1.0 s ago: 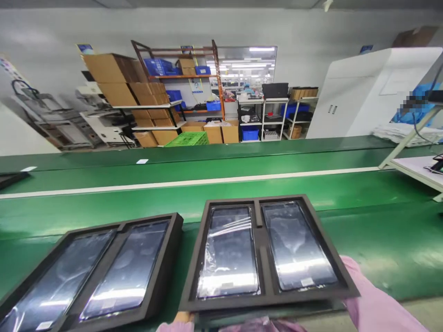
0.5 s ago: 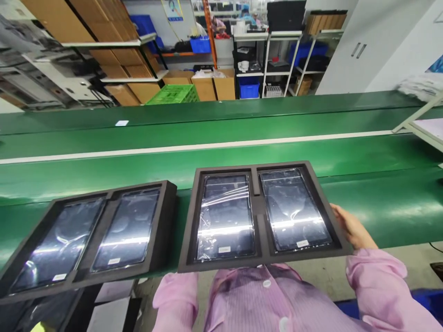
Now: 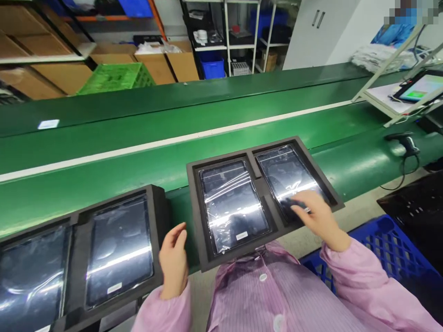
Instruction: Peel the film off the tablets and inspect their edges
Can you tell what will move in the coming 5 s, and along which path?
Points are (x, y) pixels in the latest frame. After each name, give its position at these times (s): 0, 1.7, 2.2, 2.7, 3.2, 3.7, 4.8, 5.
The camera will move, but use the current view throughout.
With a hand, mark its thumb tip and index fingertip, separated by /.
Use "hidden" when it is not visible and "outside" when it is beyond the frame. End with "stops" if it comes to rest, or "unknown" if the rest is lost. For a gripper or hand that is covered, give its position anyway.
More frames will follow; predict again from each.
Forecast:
clear plastic film: (232, 205) hidden (218, 227) (225, 219) (226, 207) (216, 191) stops
right hand: (295, 205)/(292, 202) (259, 182)/(254, 178) (239, 218)/(225, 213) (270, 190)/(265, 168) (320, 192)/(320, 176) (314, 169)/(310, 166) (290, 152)/(288, 148) (285, 150)/(284, 148)

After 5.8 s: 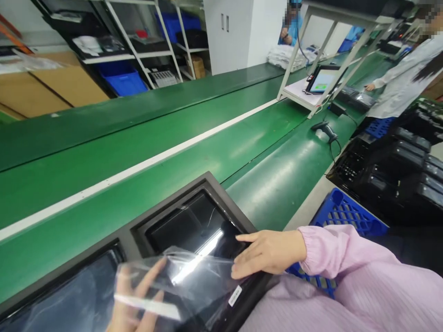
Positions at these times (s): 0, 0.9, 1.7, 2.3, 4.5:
black tablet: (73, 304) (73, 304) (73, 304) hidden outside
black tablet: (197, 254) (206, 253) outside outside hidden
clear plastic film: (180, 286) (204, 262) hidden outside hidden
left hand: (155, 288)/(137, 259) (169, 313)/(195, 289) outside outside unknown
right hand: (251, 263)/(234, 277) (211, 222)/(221, 214) (76, 317)/(141, 253) (111, 308)/(138, 271) unknown

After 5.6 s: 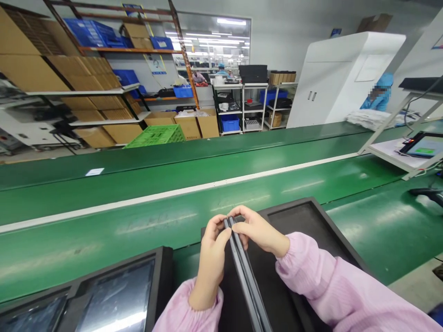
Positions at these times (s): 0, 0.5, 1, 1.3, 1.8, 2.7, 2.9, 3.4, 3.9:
black tablet: (249, 277) (255, 287) (263, 310) (263, 308) (261, 311) outside outside (297, 313) (283, 322)
black tablet: (242, 279) (248, 289) (255, 312) (255, 310) (254, 316) outside (275, 327) (281, 307) (268, 316)
left hand: (228, 226)/(224, 218) (233, 234)/(226, 218) (238, 242)/(227, 217) (237, 240)/(227, 215) (252, 327)/(236, 270) (235, 241)/(248, 232) (239, 236)/(251, 228) (241, 227)/(250, 219) (251, 280)/(235, 237)
right hand: (234, 229)/(229, 218) (236, 238)/(228, 219) (237, 244)/(228, 215) (238, 243)/(230, 212) outside/(253, 285) (259, 233)/(243, 206) (259, 226)/(243, 204) (260, 216)/(245, 200) (296, 306)/(285, 255)

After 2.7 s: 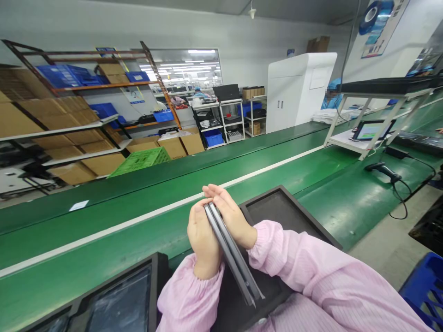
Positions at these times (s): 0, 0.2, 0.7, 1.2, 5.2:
black tablet: (235, 251) (237, 246) (242, 238) (232, 242) (292, 225)
black tablet: (228, 254) (230, 250) (236, 242) (225, 243) hidden
left hand: (199, 204)/(212, 203) (201, 200)/(214, 200) (204, 197)/(215, 196) (218, 234)/(206, 211) unknown
right hand: (213, 196)/(207, 187) (214, 194)/(208, 187) (217, 190)/(210, 185) (236, 229)/(226, 202) (264, 231)/(264, 232)

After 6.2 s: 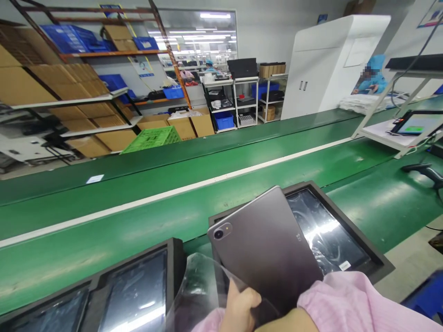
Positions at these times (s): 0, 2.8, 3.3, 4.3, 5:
black foam tray: (298, 249) hidden (356, 213) stops
black tablet: (329, 231) hidden (379, 231) stops
black tablet: (267, 256) hidden (335, 195) stops
black foam tray: (93, 295) (304, 250) (283, 249) hidden hidden
black tablet: (52, 314) (262, 265) (255, 269) hidden hidden
black tablet: (133, 293) (322, 233) (309, 228) hidden hidden
left hand: (259, 296)/(254, 265) (233, 266)/(225, 259) (230, 257)/(207, 245) unknown

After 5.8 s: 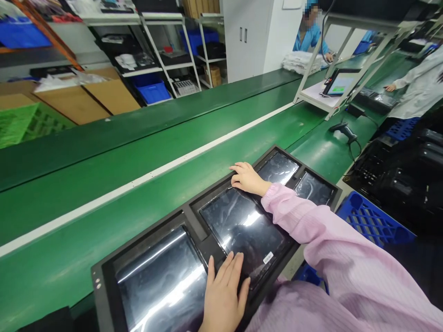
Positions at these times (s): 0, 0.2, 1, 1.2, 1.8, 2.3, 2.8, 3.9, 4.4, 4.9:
black tablet: (163, 286) (163, 286) (163, 286) (163, 286) (163, 286) (163, 286) hidden hidden hidden (186, 312)
black tablet: (242, 229) (242, 229) (242, 229) (242, 229) (240, 234) (204, 328) (173, 313) hidden outside (164, 330)
clear plastic film: (242, 229) (243, 237) (235, 228) (221, 220) (239, 229) (217, 285) (183, 296) hidden hidden hidden
left hand: (243, 277)/(242, 255) (232, 268)/(217, 246) (209, 249)/(222, 235) (208, 249)/(220, 234) (233, 287)/(241, 269) outside outside unknown
right hand: (233, 185)/(233, 186) (239, 204)/(240, 207) (252, 224)/(237, 212) (243, 192)/(236, 187) (243, 207)/(255, 198) (211, 249)/(212, 231) (183, 261)/(195, 251) unknown

